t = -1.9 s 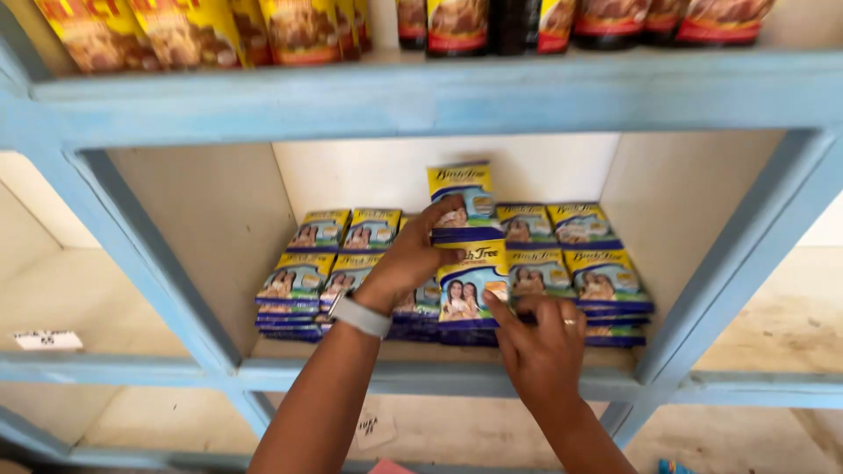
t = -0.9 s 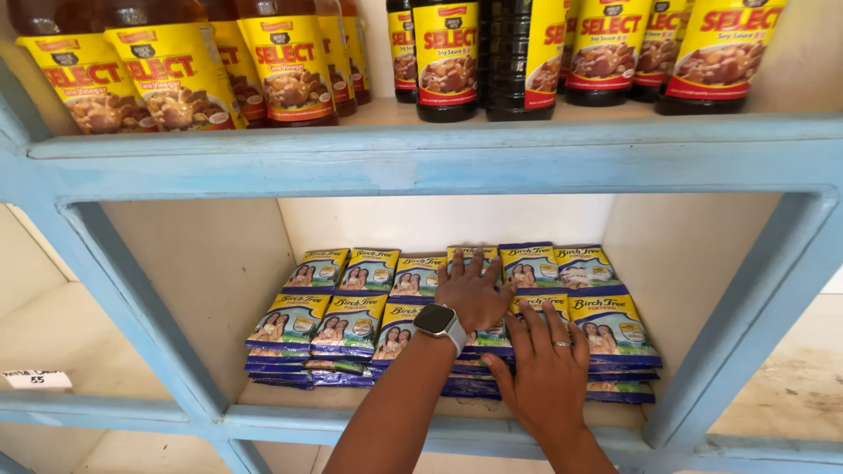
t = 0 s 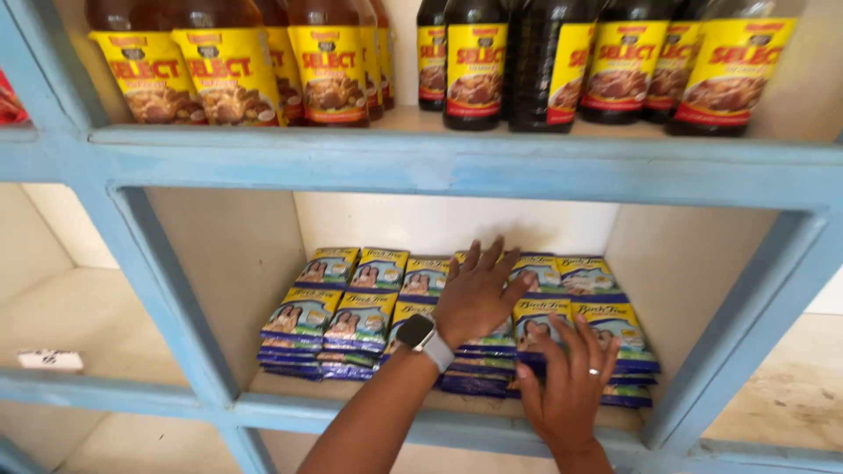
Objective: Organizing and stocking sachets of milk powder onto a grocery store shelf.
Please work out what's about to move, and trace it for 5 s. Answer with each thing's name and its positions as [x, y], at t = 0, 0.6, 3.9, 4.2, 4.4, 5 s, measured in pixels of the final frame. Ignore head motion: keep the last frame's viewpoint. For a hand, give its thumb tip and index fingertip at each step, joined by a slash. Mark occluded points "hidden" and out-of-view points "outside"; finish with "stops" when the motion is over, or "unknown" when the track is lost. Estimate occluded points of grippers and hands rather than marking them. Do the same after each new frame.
Birch Tree milk powder twin sachet: hidden hidden outside [380, 355] [398, 298] [415, 299]
left hand: [524, 289]/[508, 259] outside outside/[359, 466] [351, 342]/[343, 305] [374, 267]/[371, 242] [438, 282]/[428, 262]
right hand: [519, 366]/[536, 332] outside unknown

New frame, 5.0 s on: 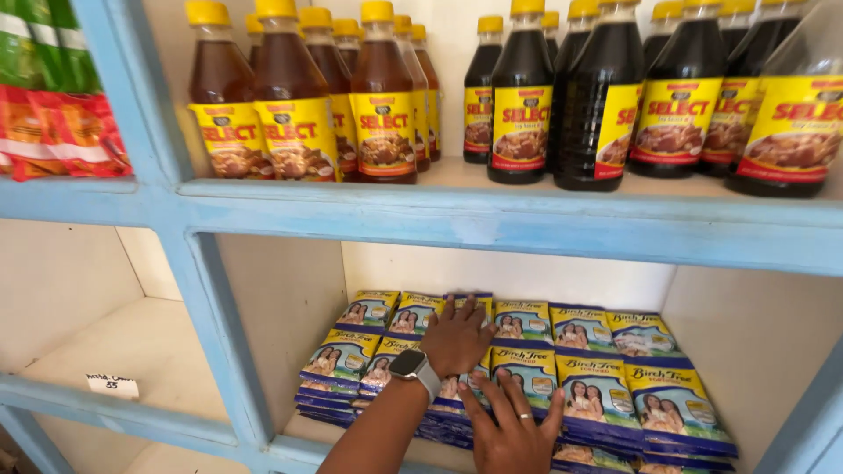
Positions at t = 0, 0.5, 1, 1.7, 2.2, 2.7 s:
left hand: [492, 328]/[481, 306] [496, 325]/[486, 304] [507, 372]/[509, 349] outside outside outside
right hand: [480, 412]/[466, 389] [480, 416]/[469, 396] [484, 412]/[486, 410] outside unknown

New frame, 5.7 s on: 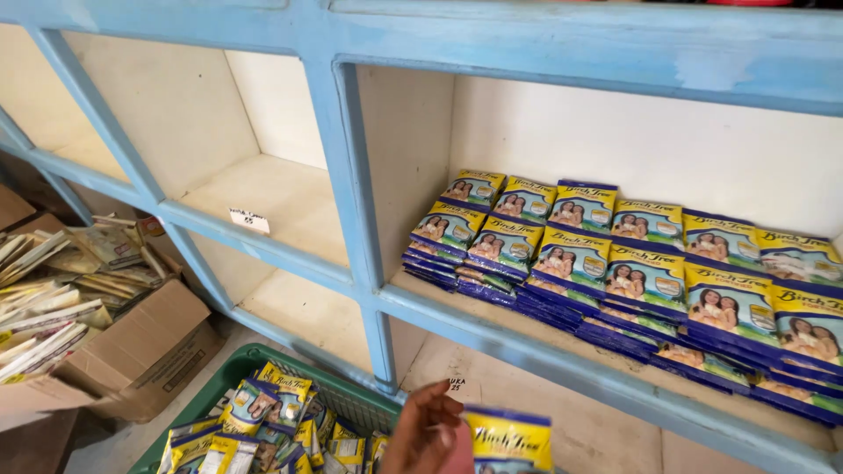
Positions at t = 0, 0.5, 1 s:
left hand: [449, 404]/[467, 403] [456, 313]/[453, 291] [478, 250]/[476, 239]

